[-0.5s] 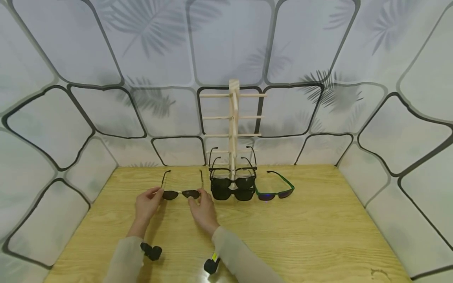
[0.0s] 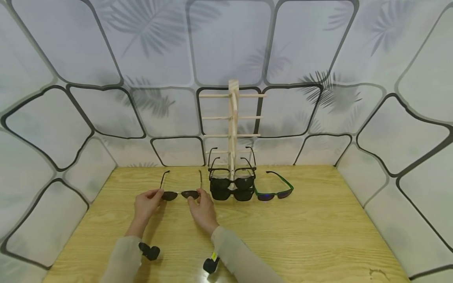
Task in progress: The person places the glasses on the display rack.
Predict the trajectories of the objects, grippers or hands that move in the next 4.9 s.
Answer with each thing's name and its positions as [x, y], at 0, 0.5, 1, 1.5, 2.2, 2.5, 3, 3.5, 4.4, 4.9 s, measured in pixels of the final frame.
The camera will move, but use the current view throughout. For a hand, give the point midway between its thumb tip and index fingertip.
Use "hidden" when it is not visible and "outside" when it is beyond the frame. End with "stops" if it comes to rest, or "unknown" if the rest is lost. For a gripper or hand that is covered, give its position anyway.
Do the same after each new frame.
metal-framed aviator sunglasses: [180, 193] [175, 198] [170, 203] [164, 201] [169, 192] [175, 187] [188, 180] [202, 175] [226, 166] [231, 162]
left hand: [162, 190] [157, 194] [151, 198] [142, 196] [145, 188] [149, 182] [160, 172] [174, 166] [198, 157] [204, 154]
right hand: [193, 192] [194, 193] [191, 195] [188, 191] [197, 178] [203, 174] [218, 167] [232, 165] [256, 157] [260, 153]

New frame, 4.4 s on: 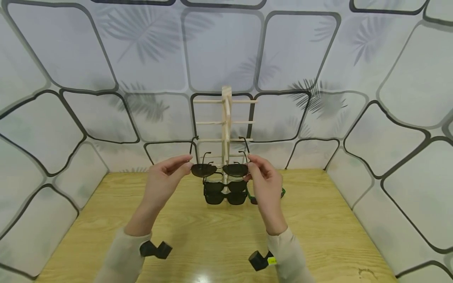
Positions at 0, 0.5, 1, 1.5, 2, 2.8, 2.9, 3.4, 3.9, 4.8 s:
metal-framed aviator sunglasses: [219, 168] [225, 165] [226, 159] stops
left hand: [192, 161] [198, 158] [200, 155] [201, 153] [201, 153] [201, 153] [201, 153] [201, 153] [200, 151] [215, 193]
right hand: [248, 160] [253, 156] [253, 152] [253, 149] [252, 149] [251, 149] [251, 149] [251, 150] [253, 150] [272, 168]

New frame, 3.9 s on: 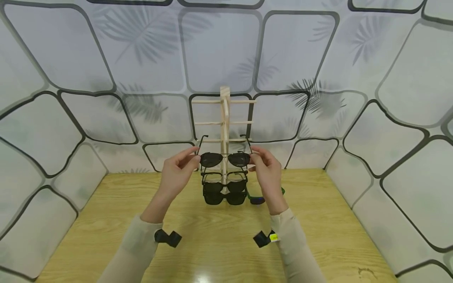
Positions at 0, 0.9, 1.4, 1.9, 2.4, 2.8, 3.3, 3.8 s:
left hand: [198, 152] [214, 194] [246, 207] [261, 211] [261, 205] [258, 200] stops
right hand: [252, 150] [272, 168] [278, 177] [282, 182] [285, 185] [286, 187] stops

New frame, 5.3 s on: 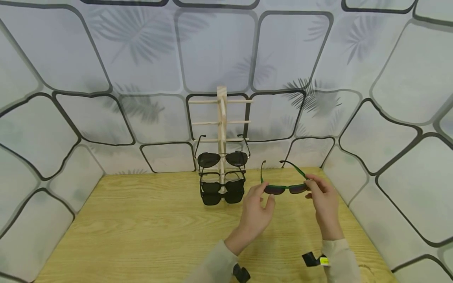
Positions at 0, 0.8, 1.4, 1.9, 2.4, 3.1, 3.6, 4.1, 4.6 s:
green-framed sunglasses: [287, 189] [286, 175] [275, 165] [263, 160] [251, 157] [234, 147] [229, 142] [225, 138] [224, 137]
left hand: [271, 188] [268, 175] [252, 163] [235, 156] [221, 153] [207, 139] [203, 133] [200, 129] [198, 128]
right hand: [305, 177] [310, 163] [299, 153] [288, 144] [274, 141] [258, 135] [253, 130] [249, 128] [247, 127]

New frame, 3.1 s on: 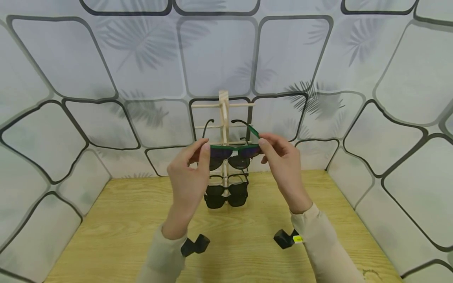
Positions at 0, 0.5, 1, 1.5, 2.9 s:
green-framed sunglasses: [235, 150] [230, 145] [227, 142] stops
left hand: [209, 143] [205, 137] [202, 133] stops
right hand: [259, 138] [255, 133] [251, 131] stops

